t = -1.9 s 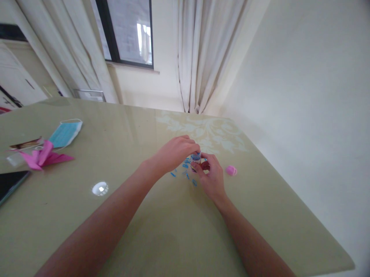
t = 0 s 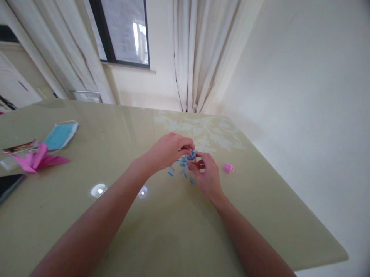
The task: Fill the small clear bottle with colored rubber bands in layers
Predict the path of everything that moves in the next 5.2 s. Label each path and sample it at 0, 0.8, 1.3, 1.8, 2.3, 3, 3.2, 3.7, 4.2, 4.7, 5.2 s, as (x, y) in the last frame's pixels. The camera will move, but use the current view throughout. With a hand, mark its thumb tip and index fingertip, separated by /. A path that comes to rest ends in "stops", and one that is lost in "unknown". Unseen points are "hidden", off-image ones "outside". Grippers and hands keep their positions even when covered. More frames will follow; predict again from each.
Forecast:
small clear bottle: (193, 160) (194, 157) (196, 157) (202, 153) (215, 150) (208, 151) (206, 153) (194, 156) stops
pinch of blue rubber bands: (183, 162) (183, 162) (183, 162) (183, 162) (183, 166) (182, 170) (185, 170) (183, 149) (188, 155) (190, 155) hidden
left hand: (190, 149)/(191, 153) (180, 147)/(195, 150) (182, 148)/(196, 150) (184, 144)/(191, 142) (191, 166)/(193, 166) (180, 174)/(185, 172) (181, 170)/(185, 172) (183, 152)/(184, 151) (185, 153)/(188, 155) (187, 151)/(189, 156) (186, 151)/(191, 157)
right hand: (189, 161)/(191, 154) (192, 158)/(194, 152) (194, 157)/(197, 151) (200, 153)/(205, 148) (213, 146)/(219, 144) (207, 149)/(212, 146) (204, 151)/(209, 147) (192, 158)/(196, 152) (190, 161)/(192, 154) stops

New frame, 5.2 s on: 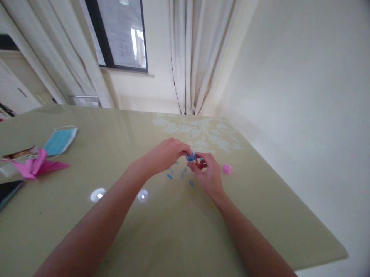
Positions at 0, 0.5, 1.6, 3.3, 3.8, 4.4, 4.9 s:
small clear bottle: (193, 160) (191, 161) (194, 159) (202, 155) (202, 155) (193, 159) (189, 162)
pinch of blue rubber bands: (169, 176) (169, 176) (169, 176) (169, 176) (170, 171) (183, 155) (188, 155)
left hand: (186, 153)/(190, 159) (188, 147)/(191, 152) (175, 149)/(194, 150) unknown
right hand: (190, 162)/(192, 156) (189, 161)/(191, 155) (191, 159)/(195, 153) (200, 154)/(205, 149) (200, 154)/(204, 149) (191, 160)/(194, 154) (187, 163)/(189, 157)

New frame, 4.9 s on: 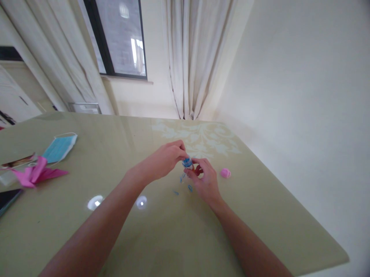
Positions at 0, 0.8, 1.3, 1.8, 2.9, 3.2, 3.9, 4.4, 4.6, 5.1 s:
small clear bottle: (188, 166) (190, 166) (192, 165) (199, 160) (156, 168) (158, 168) (159, 169) (162, 165) (158, 166) (158, 166)
blue rubber band: (194, 160) (194, 160) (194, 160) (194, 160) (194, 160) (192, 158) (187, 154) (169, 144) (155, 157) (156, 162)
left hand: (183, 157)/(188, 166) (174, 163)/(187, 169) (177, 156)/(190, 161) (200, 160)/(199, 151) (158, 166)/(154, 155) (161, 167)/(157, 156) (165, 170)/(163, 159) (167, 169)/(164, 160) (163, 168)/(160, 161) (163, 170)/(162, 161)
right hand: (186, 168)/(188, 162) (188, 168)/(188, 162) (190, 166)/(192, 159) (197, 161)/(200, 153) (201, 163)/(199, 165) (199, 157)/(197, 158) (193, 153)/(190, 153) (177, 146)/(175, 147) (166, 155)/(164, 156) (165, 161)/(165, 160)

